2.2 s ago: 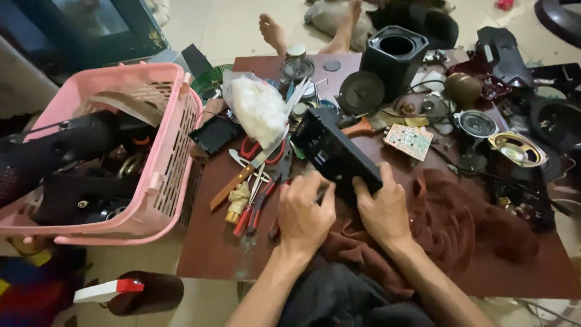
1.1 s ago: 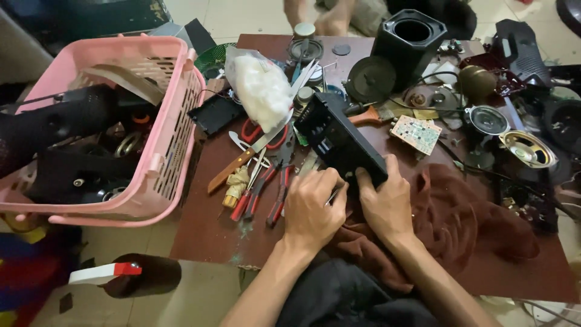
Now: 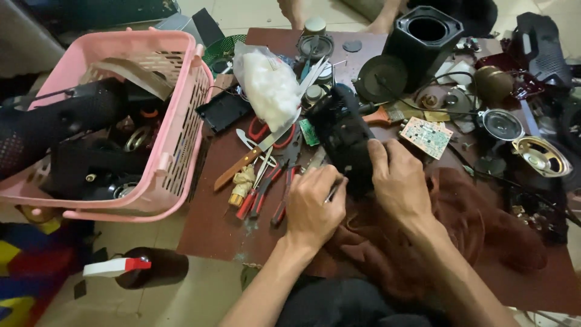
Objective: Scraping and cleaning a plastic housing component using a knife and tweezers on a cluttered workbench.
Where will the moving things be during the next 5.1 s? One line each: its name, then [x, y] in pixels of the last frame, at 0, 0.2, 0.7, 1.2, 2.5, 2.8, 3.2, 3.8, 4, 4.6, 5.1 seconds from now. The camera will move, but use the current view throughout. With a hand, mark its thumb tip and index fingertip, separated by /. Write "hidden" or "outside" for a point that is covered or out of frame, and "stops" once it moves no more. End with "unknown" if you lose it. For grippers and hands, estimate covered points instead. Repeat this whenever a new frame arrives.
black plastic housing: [343, 136] [369, 138] [388, 139] [388, 143] [384, 140] [384, 138] [383, 142] [382, 141] [381, 138] [383, 137] [386, 134]
metal tweezers with cotton tip: [333, 191] [332, 187] [341, 187] [339, 185] [363, 195] [357, 190] [343, 179] [342, 167] [355, 176] [353, 175] [365, 169]
left hand: [345, 181]/[342, 184] [347, 183]/[342, 184] [353, 178]/[350, 182] [349, 170]/[349, 177] [377, 187]/[373, 190] [371, 185]/[368, 187] [353, 170]/[351, 174] [352, 158]/[347, 159] [367, 166]/[364, 170] [365, 164]/[363, 170] [383, 164]/[377, 164]
right hand: [373, 143]/[374, 154] [379, 154]/[378, 162] [388, 167]/[384, 166] [390, 164]/[380, 168] [387, 168]/[374, 174] [389, 166]/[377, 168] [390, 166]/[380, 168] [385, 162]/[373, 168] [384, 164]/[372, 170] [385, 163]/[373, 169] [389, 159]/[375, 165]

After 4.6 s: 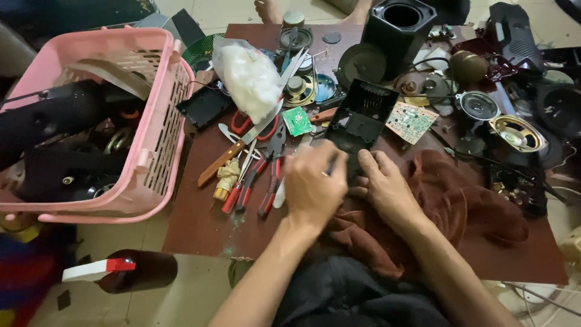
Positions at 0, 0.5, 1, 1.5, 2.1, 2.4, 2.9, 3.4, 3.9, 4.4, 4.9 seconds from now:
metal tweezers with cotton tip: [331, 165] [343, 159] [342, 155] [336, 151] [325, 148] [325, 153] [324, 162] [323, 171] [325, 174] [327, 171] [343, 176]
left hand: [342, 154]/[340, 160] [359, 153]/[353, 153] [361, 152]/[353, 149] [349, 147]/[344, 146] [332, 143]/[328, 142] [339, 149]/[337, 149] [330, 145]/[333, 147] [339, 166]/[333, 169] [342, 168]/[337, 170] [339, 167]/[334, 168] [355, 172]/[352, 172]
right hand: [363, 152]/[353, 159] [366, 148]/[354, 156] [367, 148]/[355, 157] [355, 148]/[347, 159] [357, 148]/[350, 160] [356, 150]/[351, 160] [354, 151]/[353, 161] [340, 180]/[367, 152] [373, 170]/[397, 141] [380, 169]/[389, 143] [379, 169]/[390, 143]

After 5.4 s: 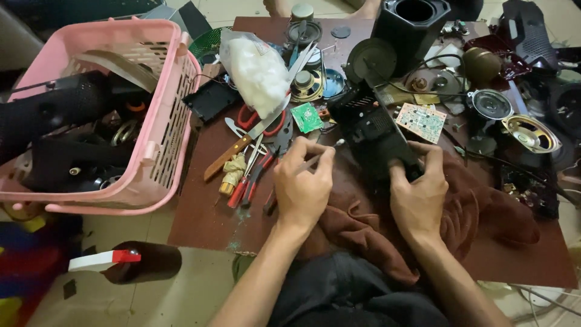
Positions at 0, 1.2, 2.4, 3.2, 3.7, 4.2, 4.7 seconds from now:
metal tweezers with cotton tip: [315, 160] [327, 151] [318, 149] [346, 167] [322, 162] [327, 169] [317, 158]
left hand: [331, 153]/[327, 155] [342, 151]/[339, 149] [337, 150]/[332, 150] [347, 167]/[357, 172] [329, 155]/[321, 158] [341, 158]/[340, 164] [337, 154]/[330, 153]

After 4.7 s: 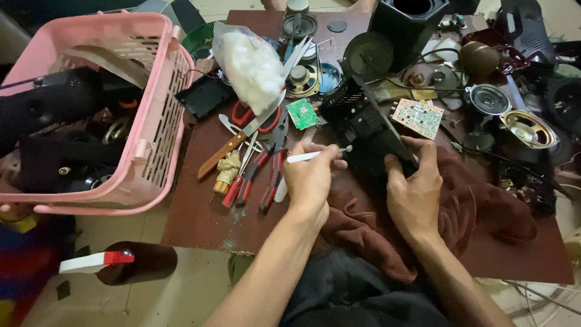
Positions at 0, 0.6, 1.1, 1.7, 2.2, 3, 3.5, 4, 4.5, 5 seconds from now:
black plastic housing: [368, 133] [363, 132] [363, 132] [363, 132] [365, 131] [364, 132] [367, 132] [362, 133] [363, 132] [359, 154]
metal tweezers with cotton tip: [315, 155] [320, 163] [322, 167] [315, 164] [312, 164] [311, 154] [313, 159] [326, 156] [315, 147] [311, 163]
left hand: [335, 151]/[327, 150] [333, 162]/[327, 159] [332, 167]/[328, 165] [328, 164]/[323, 161] [333, 159]/[330, 161] [327, 151]/[321, 149] [332, 152]/[328, 157] [339, 149]/[336, 150] [329, 144]/[325, 144] [331, 155]/[324, 158]
right hand: [391, 156]/[404, 138] [386, 168]/[422, 132] [370, 173]/[373, 166] [350, 172]/[394, 136] [400, 162]/[402, 136] [401, 164]/[401, 140] [402, 164]/[405, 137] [401, 160]/[399, 137] [391, 157]/[398, 139] [355, 170]/[366, 176]

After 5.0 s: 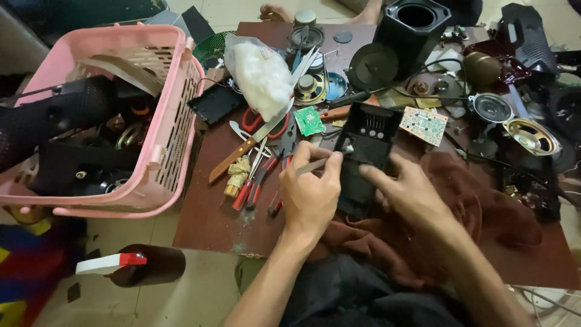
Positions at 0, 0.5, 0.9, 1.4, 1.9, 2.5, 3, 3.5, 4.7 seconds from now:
black plastic housing: [365, 156] [377, 148] [381, 147] [378, 145] [376, 147] [378, 144] [370, 142] [365, 145] [362, 143]
metal tweezers with cotton tip: [318, 164] [334, 162] [346, 163] [344, 176] [324, 168] [342, 168] [323, 171] [324, 184] [342, 179]
left hand: [337, 157]/[331, 160] [351, 157]/[349, 159] [361, 160]/[357, 160] [363, 172]/[361, 170] [344, 163]/[341, 165] [360, 164]/[356, 163] [341, 165]/[335, 168] [340, 175]/[334, 180] [357, 176]/[352, 177]
right hand: [361, 172]/[371, 178] [367, 175]/[395, 160] [369, 177]/[395, 160] [366, 174]/[394, 159] [368, 173]/[394, 158] [367, 172]/[393, 159] [358, 151]/[363, 163] [403, 126]/[427, 110] [379, 172]/[408, 135]

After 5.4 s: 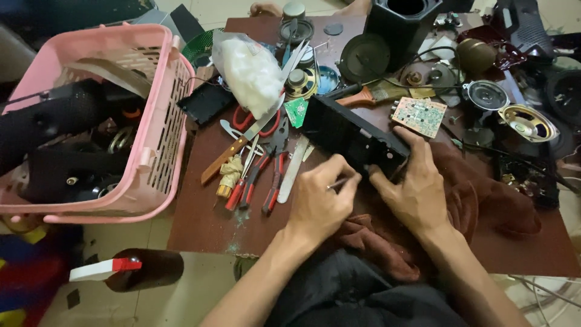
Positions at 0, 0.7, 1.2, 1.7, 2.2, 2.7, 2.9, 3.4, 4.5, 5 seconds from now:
metal tweezers with cotton tip: [341, 182] [317, 170] [313, 176] [328, 181] hidden hidden hidden [340, 160] hidden [354, 161]
left hand: [356, 178]/[355, 178] [337, 172]/[331, 170] [338, 178]/[330, 174] [344, 181]/[341, 179] [342, 183]/[346, 189] [351, 191]/[352, 194] [352, 181]/[352, 184] [351, 150]/[346, 154] [371, 163]/[370, 168] [354, 143]/[357, 149]
right hand: [373, 168]/[397, 126] [364, 171]/[395, 128] [363, 173]/[395, 131] [364, 175]/[395, 131] [372, 171]/[396, 134] [375, 170]/[398, 132] [378, 167]/[400, 133] [381, 162]/[405, 144] stops

